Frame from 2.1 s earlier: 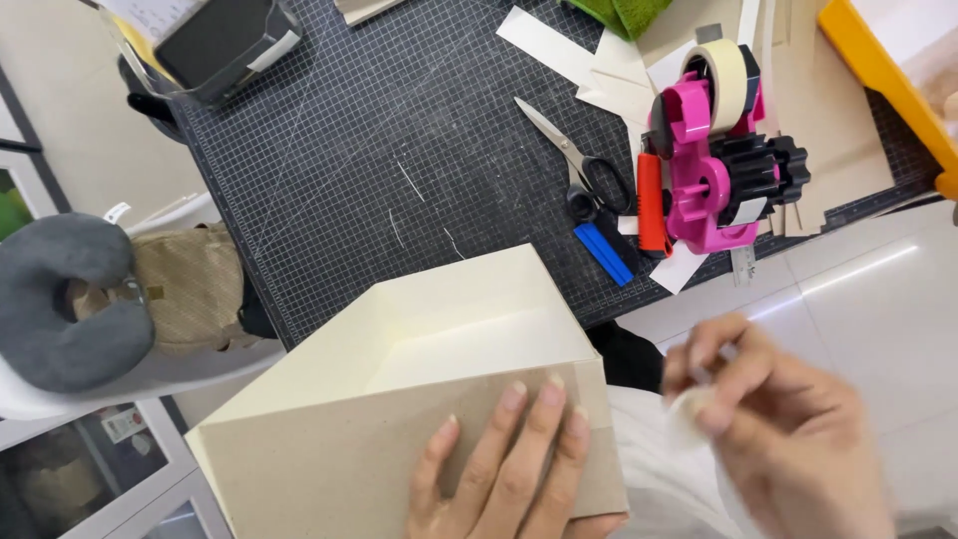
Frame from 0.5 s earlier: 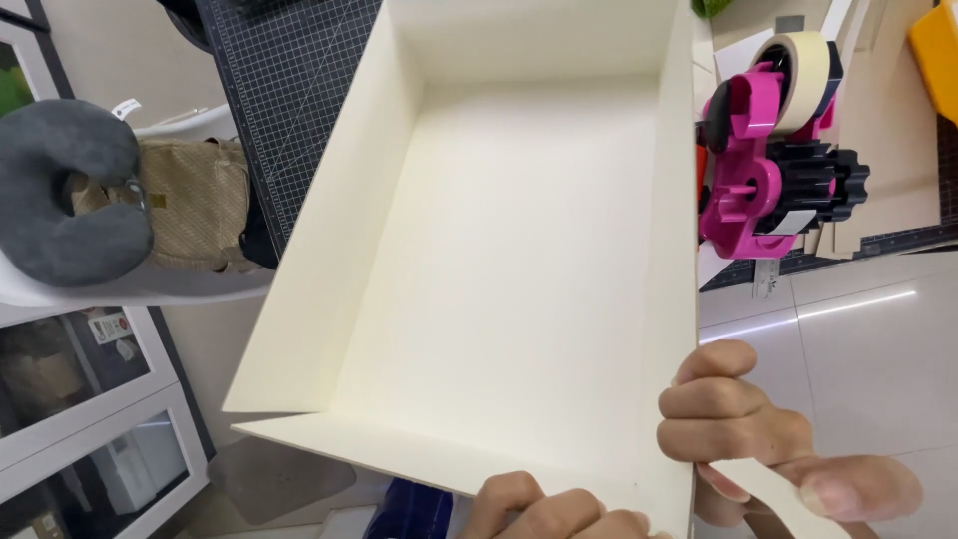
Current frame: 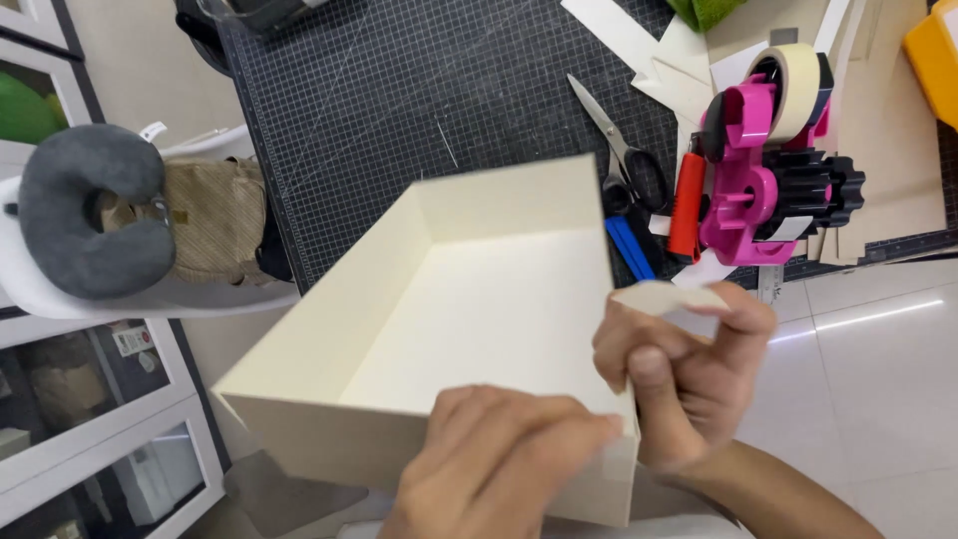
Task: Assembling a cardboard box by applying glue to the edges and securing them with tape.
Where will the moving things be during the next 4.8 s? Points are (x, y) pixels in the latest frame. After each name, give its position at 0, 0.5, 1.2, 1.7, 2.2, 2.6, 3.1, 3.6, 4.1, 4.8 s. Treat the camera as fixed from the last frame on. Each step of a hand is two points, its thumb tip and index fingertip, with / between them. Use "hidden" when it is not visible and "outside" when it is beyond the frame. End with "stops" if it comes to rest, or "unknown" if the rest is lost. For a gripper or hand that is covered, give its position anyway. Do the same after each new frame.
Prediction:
cream cardboard box: (457, 344) (506, 338) (519, 343) (504, 334) (501, 333) (497, 335) (496, 335) (508, 350) (533, 345) (542, 362)
piece of masking tape: (668, 299) (720, 187) (744, 325) (852, 427) (837, 228) (808, 413) (834, 509) outside (887, 261) (616, 248)
piece of masking tape: (618, 449) (634, 358) (634, 373) (623, 353) (627, 358) (640, 376) (645, 429) (900, 281) (806, 290) (811, 287)
left hand: (592, 470)/(614, 425) (617, 337)/(624, 333) (618, 344)/(633, 347) (596, 332)/(609, 295) (613, 335)/(617, 297) (622, 346)/(630, 306) (614, 341)/(629, 308) (589, 350)/(640, 331) (605, 348)/(637, 329) (658, 390)/(670, 383)
right hand: (648, 352)/(691, 314) (678, 327)/(728, 212) (699, 346)/(793, 335) (752, 405)/(886, 408) (658, 361)/(841, 279) (678, 371)/(869, 450) (714, 453)/(722, 456) (908, 279)/outside (817, 278)/(897, 291) (630, 290)/(618, 294)

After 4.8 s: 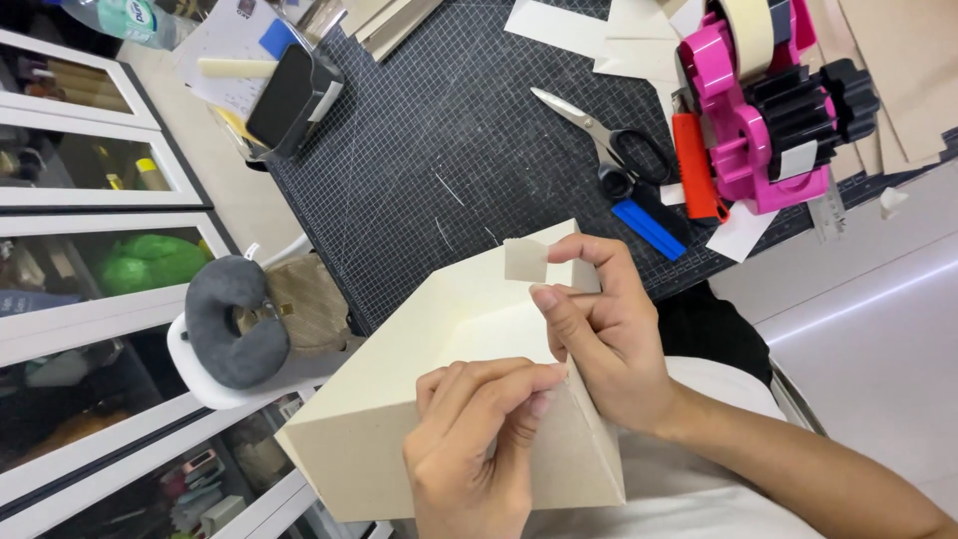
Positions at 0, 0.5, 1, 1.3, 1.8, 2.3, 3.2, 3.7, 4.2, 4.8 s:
cream cardboard box: (457, 382) (463, 376) (462, 369) (462, 367) (443, 381) (383, 392) (373, 410) (372, 409) (380, 402) (401, 397)
piece of masking tape: (527, 260) (530, 256) (527, 254) (528, 255) (618, 294) (591, 420) (562, 431) (555, 424) (563, 423) (549, 419)
left hand: (537, 388)/(558, 377) (537, 390)/(558, 372) (541, 378)/(556, 366) (540, 374)/(557, 362) (536, 377)/(563, 371) (478, 401)/(525, 380) (476, 413)/(521, 391) (476, 414)/(515, 395) (502, 402)/(526, 397) (504, 384)/(488, 355)
right hand: (545, 295)/(547, 299) (546, 287)/(550, 324) (543, 285)/(552, 319) (543, 285)/(547, 304) (626, 295)/(642, 282) (605, 407)/(621, 427) (610, 413)/(622, 428) (599, 411)/(611, 427) (598, 408)/(614, 428) (551, 438)/(534, 379)

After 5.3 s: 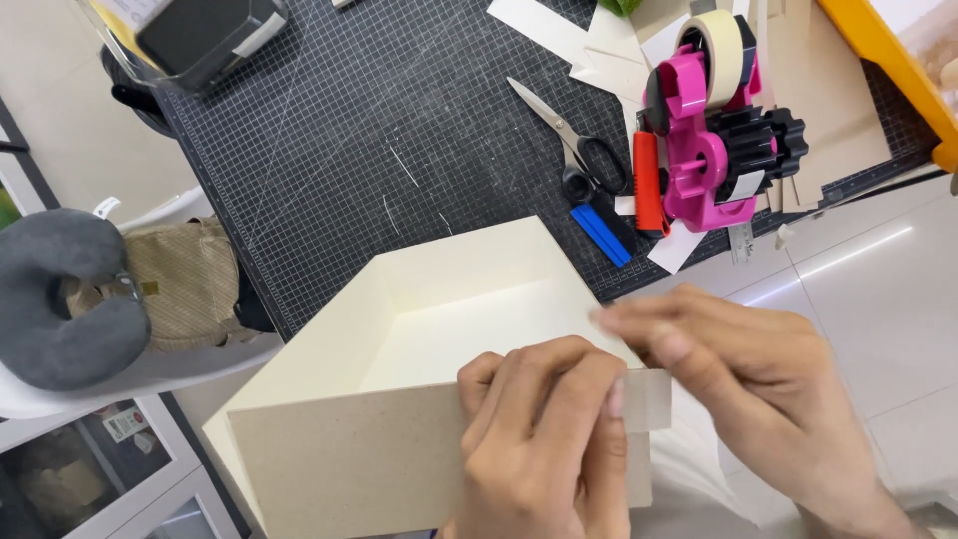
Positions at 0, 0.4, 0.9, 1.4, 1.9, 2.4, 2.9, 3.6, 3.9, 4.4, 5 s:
cream cardboard box: (434, 386) (462, 374) (492, 367) (502, 365) (522, 363) (538, 361) (539, 363) (544, 365) (523, 368) (472, 387) (410, 399)
piece of masking tape: (645, 400) (665, 395) (651, 401) (650, 406) (654, 404) (658, 405) (659, 411) (652, 414) (639, 400) (641, 393) (606, 359)
piece of masking tape: (745, 186) (745, 186) (745, 186) (745, 186) (745, 186) (745, 186) (745, 186) (745, 186) (745, 186) (748, 186) (669, 429)
left hand: (608, 384)/(622, 373) (642, 372)/(640, 345) (633, 374)/(654, 363) (617, 376)/(656, 375) (645, 377)/(657, 395) (638, 385)/(625, 373) (633, 390)/(623, 395) (616, 394)/(593, 376) (628, 388)/(596, 364) (609, 415)/(577, 414) (611, 486)/(585, 408)
right hand: (667, 348)/(610, 327) (733, 390)/(643, 416) (663, 385)/(628, 411) (661, 391)/(631, 415) (664, 384)/(591, 369) (674, 374)/(619, 383) (672, 362)/(634, 391) (677, 375)/(611, 382) (643, 345)/(598, 353) (767, 181)/(771, 181) (677, 415)/(697, 427)

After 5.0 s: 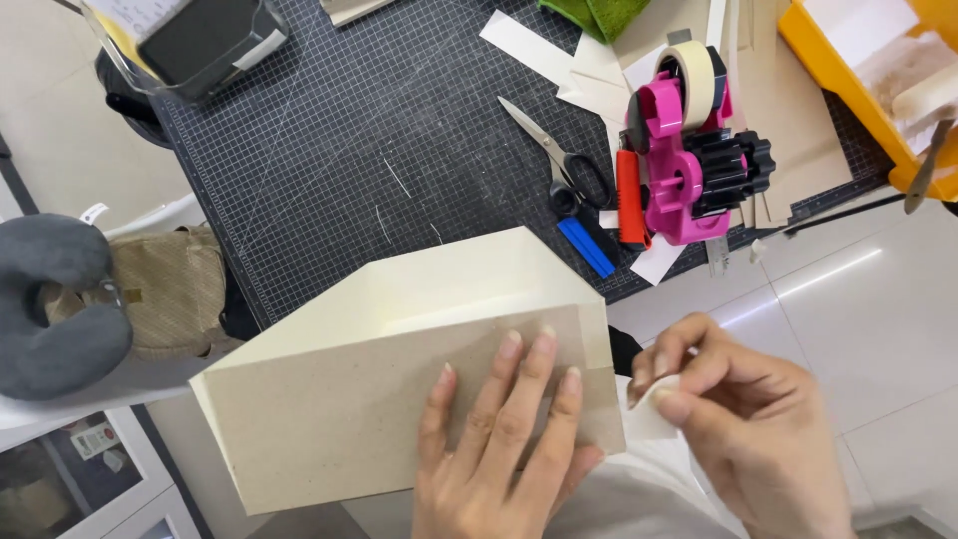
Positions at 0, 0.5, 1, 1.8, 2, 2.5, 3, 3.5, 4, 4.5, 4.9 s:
cream cardboard box: (412, 374) (388, 373) (375, 373) (378, 366) (378, 362) (381, 359) (381, 357) (385, 360) (412, 367) (417, 368) (540, 378)
piece of masking tape: (594, 337) (574, 323) (564, 319) (566, 316) (566, 315) (567, 313) (565, 311) (575, 315) (589, 321) (591, 303) (613, 338)
piece of masking tape: (653, 410) (599, 385) (592, 379) (577, 369) (577, 369) (590, 372) (588, 369) (598, 369) (604, 368) (616, 360) (653, 385)
left hand: (600, 451)/(575, 383) (587, 438)/(562, 403) (574, 424)/(555, 395) (568, 389)/(571, 361) (573, 420)/(566, 359) (570, 430)/(551, 377) (567, 432)/(547, 383) (579, 438)/(554, 385) (605, 435)/(571, 378) (607, 416)/(553, 309) (626, 398)/(659, 227)
right hand: (660, 392)/(678, 402) (613, 368)/(633, 392) (607, 365)/(623, 379) (597, 361)/(625, 384) (596, 364)/(621, 389) (600, 361)/(628, 394) (597, 363)/(623, 388) (606, 404)/(624, 329) (624, 342)/(585, 299) (693, 314)/(624, 320) (641, 387)/(644, 420)

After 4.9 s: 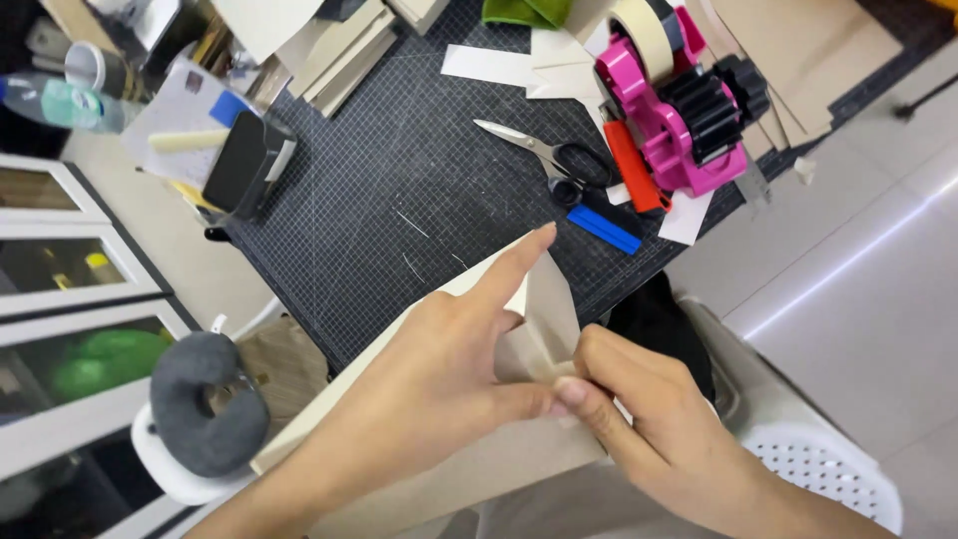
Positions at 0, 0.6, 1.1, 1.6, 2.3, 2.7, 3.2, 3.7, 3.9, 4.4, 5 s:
cream cardboard box: (472, 397) (520, 379) (534, 388) (541, 381) (425, 336) (361, 361) (364, 380) (363, 382) (360, 381) (363, 381) (370, 379)
piece of masking tape: (531, 344) (570, 390) (583, 411) (590, 404) (486, 252) (470, 253) (468, 262) stops
piece of masking tape: (563, 382) (603, 424) (610, 444) (615, 442) (516, 304) (496, 302) (493, 312) (484, 312) (484, 310) (488, 309) (482, 301)
piece of masking tape: hidden hidden hidden hidden hidden (733, 163) (563, 349) (558, 343) (557, 341) (552, 343) (537, 342)
left hand: (557, 397)/(551, 228) (609, 435)/(602, 283) (616, 453)/(608, 285) (621, 448)/(609, 283) (487, 358)/(484, 326) (492, 396)/(522, 354) (524, 380)/(497, 403) (508, 376)/(493, 406) (505, 374)/(498, 402) (492, 385)/(519, 387) (484, 386)/(514, 383)
right hand: (571, 383)/(600, 410) (610, 414)/(612, 447) (613, 419)/(621, 442) (596, 399)/(628, 431) (726, 156)/(739, 147) (709, 165)/(721, 166) (572, 344)/(581, 340) (564, 333)/(572, 332) (560, 331)/(569, 331) (552, 331)/(562, 333) (525, 322)/(544, 321)

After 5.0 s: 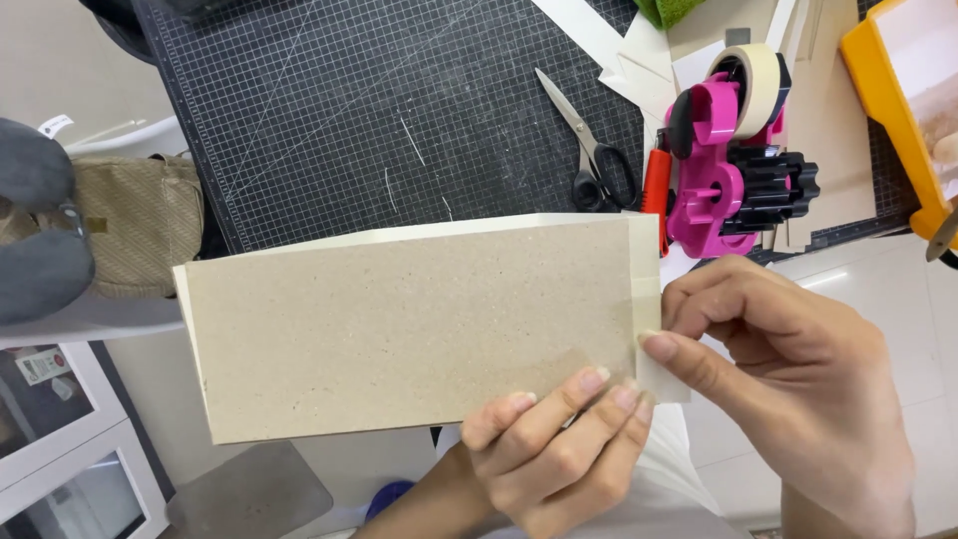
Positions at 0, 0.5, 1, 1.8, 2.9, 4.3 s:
cream cardboard box: (419, 329) (421, 326) (427, 320) (460, 333) (661, 366) (706, 394)
piece of masking tape: (644, 247) (644, 245) (652, 243) (665, 246) (711, 335) (734, 406)
piece of masking tape: (647, 307) (646, 303) (653, 300) (668, 296) (730, 391) (747, 452)
piece of masking tape: (663, 371) (663, 369) (669, 355) (690, 371) (679, 439) (680, 491)
left hand: (628, 410)/(646, 415) (626, 407)/(647, 413) (593, 433)/(613, 442) (654, 396)/(621, 447) (734, 429)/(769, 257) (763, 469)/(754, 307)
right hand: (653, 342)/(685, 353) (653, 339)/(684, 349) (634, 395)/(634, 186) (642, 322)/(652, 211) (707, 437)/(688, 479) (697, 434)/(671, 462)

